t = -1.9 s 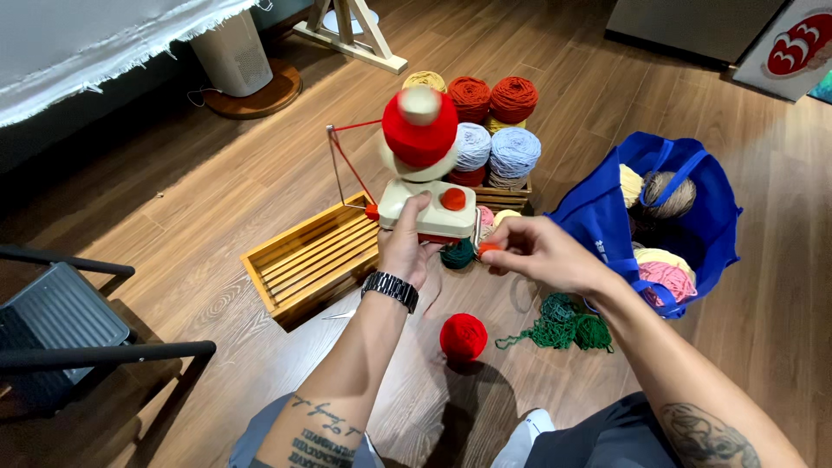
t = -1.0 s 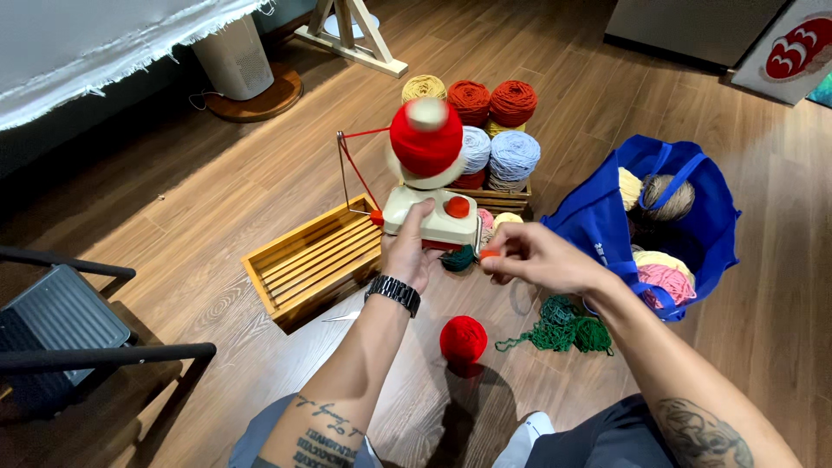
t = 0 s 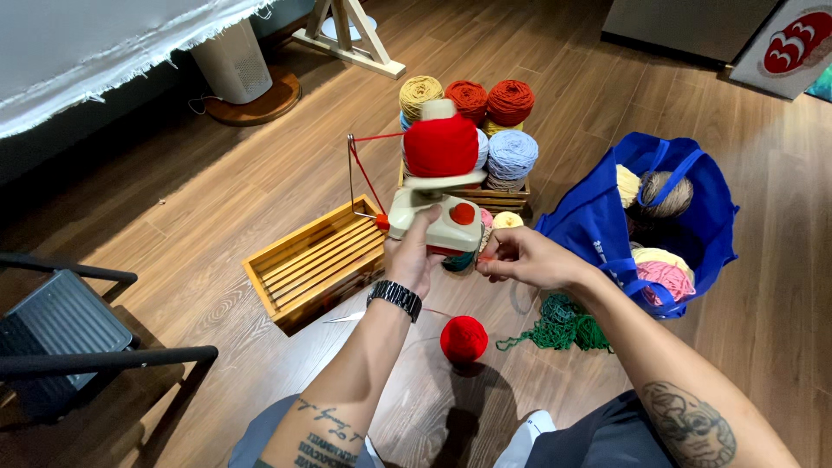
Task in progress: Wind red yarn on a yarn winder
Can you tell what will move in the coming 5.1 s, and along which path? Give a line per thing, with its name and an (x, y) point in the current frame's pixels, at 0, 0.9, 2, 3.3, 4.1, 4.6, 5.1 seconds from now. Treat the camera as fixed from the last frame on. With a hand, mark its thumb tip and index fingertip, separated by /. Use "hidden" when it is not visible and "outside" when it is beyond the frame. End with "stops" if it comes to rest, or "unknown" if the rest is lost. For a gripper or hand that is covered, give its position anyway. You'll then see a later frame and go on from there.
cream yarn winder with red yarn: (435, 199) (436, 197) (448, 196) (470, 164) (502, 166) (495, 168) (490, 170)
left hand: (444, 206)/(426, 213) (442, 204)/(425, 215) (452, 200)/(433, 208) (474, 173)/(457, 178) (504, 168)/(486, 171) (503, 177)/(486, 181) (496, 178)/(475, 182)
right hand: (477, 269)/(482, 263) (478, 272)/(483, 264) (496, 222)/(497, 211) (543, 182)/(543, 174) (580, 159)/(580, 151) (541, 214)/(539, 216) (564, 188)/(561, 186)

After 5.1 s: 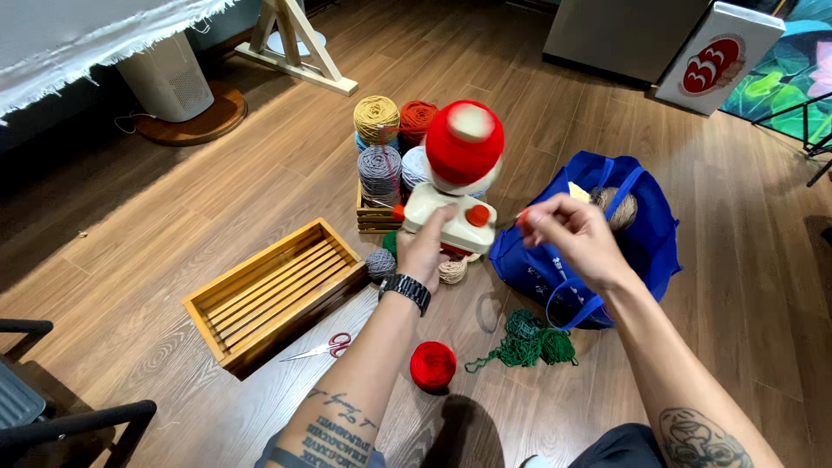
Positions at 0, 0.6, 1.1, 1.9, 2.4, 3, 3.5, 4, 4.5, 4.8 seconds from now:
cream yarn winder with red yarn: (454, 199) (465, 212) (441, 204) (431, 204) (450, 211) (436, 205) (453, 217) (448, 215) (436, 209) (443, 213)
left hand: (461, 208)/(438, 210) (479, 222)/(455, 224) (450, 211)/(425, 218) (440, 212)/(419, 217) (462, 219)/(441, 223) (442, 213)/(425, 217) (459, 224)/(437, 227) (456, 224)/(432, 228) (441, 217)/(421, 223) (453, 219)/(432, 224)
right hand: (528, 217)/(524, 214) (526, 218)/(528, 212) (479, 280)/(481, 274) (486, 267)/(485, 256) (507, 230)/(509, 216) (477, 283)/(479, 279) (517, 223)/(518, 214) (493, 265)/(486, 263) (494, 254)/(492, 252) (490, 264)/(488, 262)

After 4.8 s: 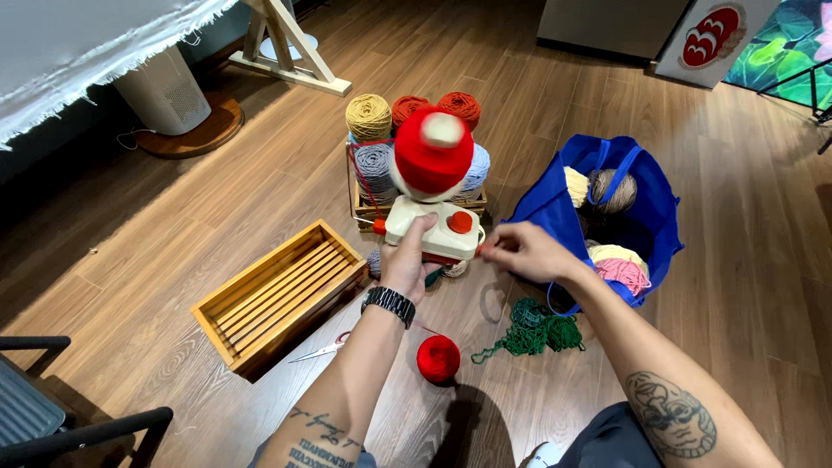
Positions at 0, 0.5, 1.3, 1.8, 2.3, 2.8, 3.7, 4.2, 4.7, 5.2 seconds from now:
cream yarn winder with red yarn: (433, 207) (428, 209) (426, 209) (449, 220) (423, 206) (436, 216) (432, 217) (450, 223) (429, 211) (442, 218)
left hand: (441, 212)/(423, 219) (433, 214)/(412, 219) (434, 217)/(411, 223) (454, 230)/(431, 233) (429, 212)/(412, 219) (444, 222)/(422, 226) (441, 224)/(421, 231) (455, 227)/(431, 237) (437, 221)/(417, 229) (449, 223)/(427, 233)
right hand: (484, 255)/(482, 254) (491, 248)/(488, 244) (496, 234)/(494, 225) (507, 234)/(504, 227) (474, 280)/(475, 275) (505, 222)/(506, 215) (500, 244)/(500, 233) (502, 239)/(505, 231) (483, 289)/(485, 280) (508, 221)/(512, 212)

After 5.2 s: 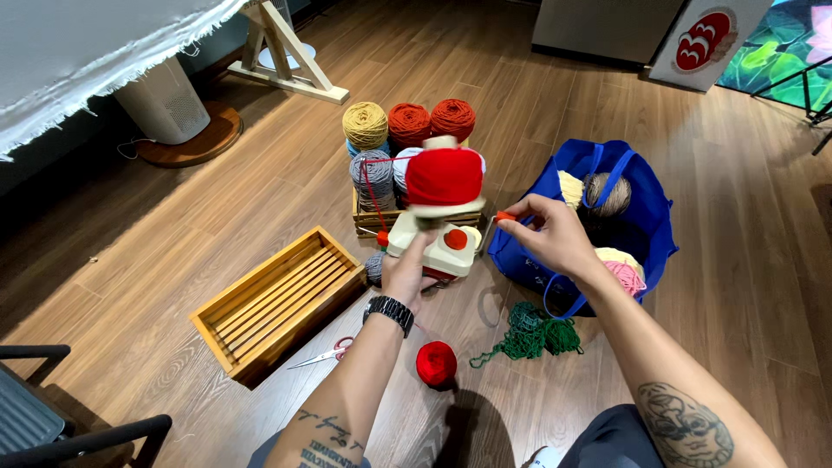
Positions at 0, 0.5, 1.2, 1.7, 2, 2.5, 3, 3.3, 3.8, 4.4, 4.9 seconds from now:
cream yarn winder with red yarn: (435, 224) (432, 222) (413, 216) (422, 224) (415, 219) (425, 220) (413, 215) (430, 224) (404, 214) (412, 221) (430, 224)
left hand: (442, 229)/(421, 238) (439, 229)/(422, 237) (419, 222)/(406, 233) (428, 228)/(403, 235) (423, 223)/(401, 232) (431, 225)/(411, 231) (414, 221)/(400, 231) (436, 229)/(416, 234) (410, 219)/(395, 231) (417, 226)/(402, 232) (436, 232)/(419, 238)
right hand: (501, 226)/(505, 216) (480, 273)/(481, 264) (464, 289)/(469, 280) (492, 234)/(497, 223) (465, 296)/(470, 285) (495, 224)/(500, 212) (458, 295)/(465, 285) (490, 231)/(494, 221) (458, 283)/(459, 276) (473, 251)/(475, 242) (493, 231)/(496, 221)

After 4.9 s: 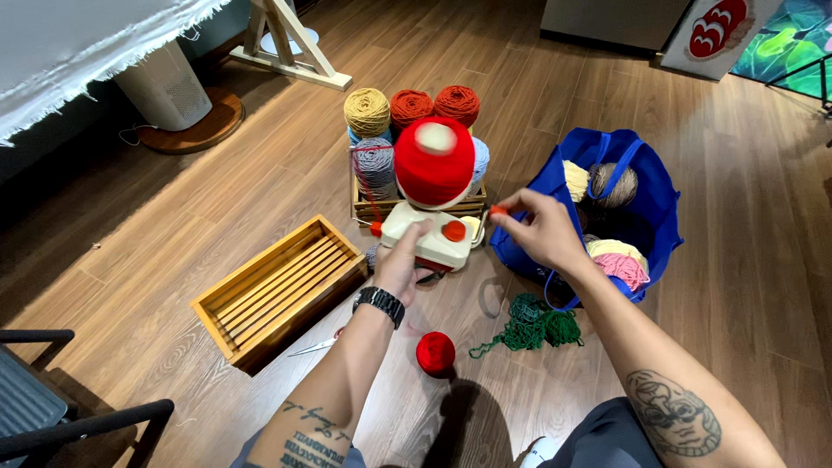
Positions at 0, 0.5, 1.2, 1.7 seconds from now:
cream yarn winder with red yarn: (430, 213) (424, 213) (412, 208) (421, 212)
left hand: (435, 222)/(419, 227) (426, 217)/(407, 228) (419, 215)/(404, 226) (427, 218)/(410, 225)
right hand: (494, 222)/(497, 211) (464, 280)/(468, 269) (460, 289)/(466, 277) (487, 224)/(497, 214)

